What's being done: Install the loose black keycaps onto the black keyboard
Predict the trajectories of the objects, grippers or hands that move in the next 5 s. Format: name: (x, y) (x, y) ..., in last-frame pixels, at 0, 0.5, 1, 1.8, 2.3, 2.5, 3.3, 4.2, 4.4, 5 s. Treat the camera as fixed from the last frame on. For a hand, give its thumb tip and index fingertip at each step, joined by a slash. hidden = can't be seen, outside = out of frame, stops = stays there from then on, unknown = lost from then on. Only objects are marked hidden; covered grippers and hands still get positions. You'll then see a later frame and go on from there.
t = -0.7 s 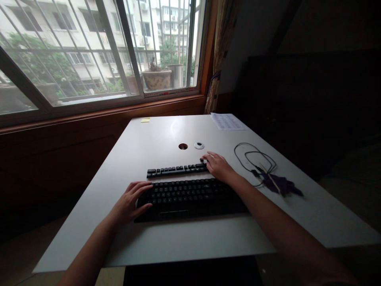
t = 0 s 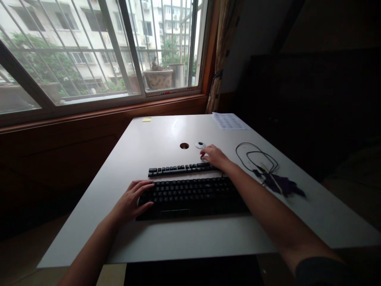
small black keycap: (202, 155) (227, 178) (240, 194) (238, 193) (240, 195) (241, 194) (240, 195) hidden hidden hidden
right hand: (203, 157)/(201, 155) (229, 180)/(226, 179) (242, 196)/(237, 193) stops

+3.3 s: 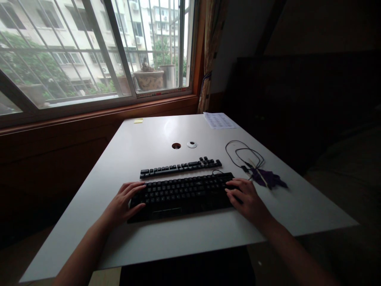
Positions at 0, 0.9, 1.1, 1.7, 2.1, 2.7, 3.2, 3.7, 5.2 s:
right hand: (230, 194)/(225, 193) (230, 195)/(226, 191) (232, 194)/(225, 190) (232, 193)/(226, 190) (231, 193)/(226, 191) (232, 194)/(226, 191) (221, 175)/(212, 170) (204, 161)/(200, 159) (202, 157)/(201, 157)

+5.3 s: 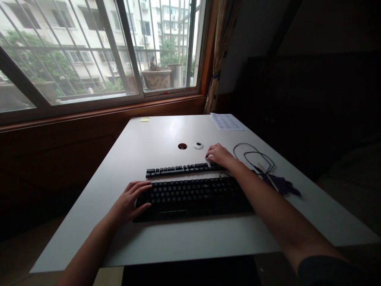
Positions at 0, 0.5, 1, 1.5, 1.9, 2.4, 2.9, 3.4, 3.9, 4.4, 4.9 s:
small black keycap: (207, 158) (209, 164) (235, 186) (238, 193) (238, 194) hidden hidden hidden hidden hidden hidden
right hand: (208, 158)/(206, 158) (210, 166)/(208, 164) (238, 186)/(233, 185) (242, 195)/(235, 192) (243, 196)/(235, 192) (248, 192)/(241, 183) (240, 190)/(241, 178) stops

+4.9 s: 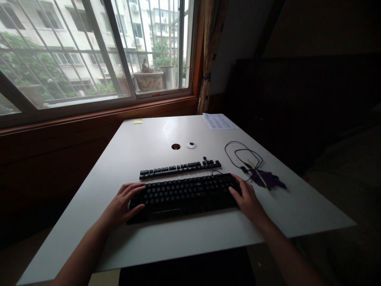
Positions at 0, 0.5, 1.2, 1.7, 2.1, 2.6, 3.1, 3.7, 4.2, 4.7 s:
right hand: (232, 187)/(232, 176) (233, 187)/(233, 175) (234, 187)/(233, 175) (234, 187)/(233, 175) (234, 187)/(233, 176) (232, 187)/(233, 176) (232, 187)/(232, 176) (232, 187)/(232, 176) (222, 156)/(220, 156) (208, 156)/(207, 156)

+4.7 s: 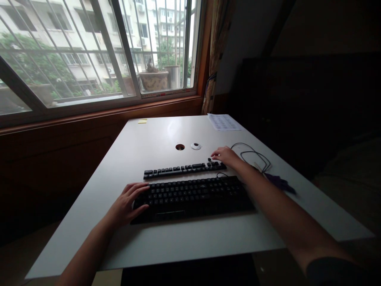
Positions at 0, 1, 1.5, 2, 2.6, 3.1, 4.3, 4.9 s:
small black keycap: (210, 160) (206, 156) (206, 155) (213, 163) (238, 189) (238, 189) (242, 191) (240, 192)
right hand: (212, 157)/(212, 157) (207, 156)/(205, 156) (207, 157)/(205, 156) (216, 164)/(213, 163) (242, 188)/(238, 188) (242, 192)/(236, 187) (246, 194)/(241, 190) (245, 195)/(238, 192)

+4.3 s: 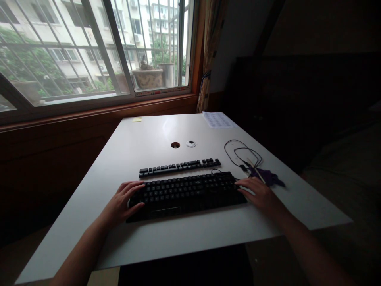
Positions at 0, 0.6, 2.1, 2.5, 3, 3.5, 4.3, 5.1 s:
right hand: (240, 189)/(235, 185) (239, 190)/(232, 187) (233, 183)/(231, 173) (234, 183)/(230, 173) (233, 184)/(229, 174) (235, 185)/(232, 174) (235, 186)/(232, 174) (231, 198)/(224, 191)

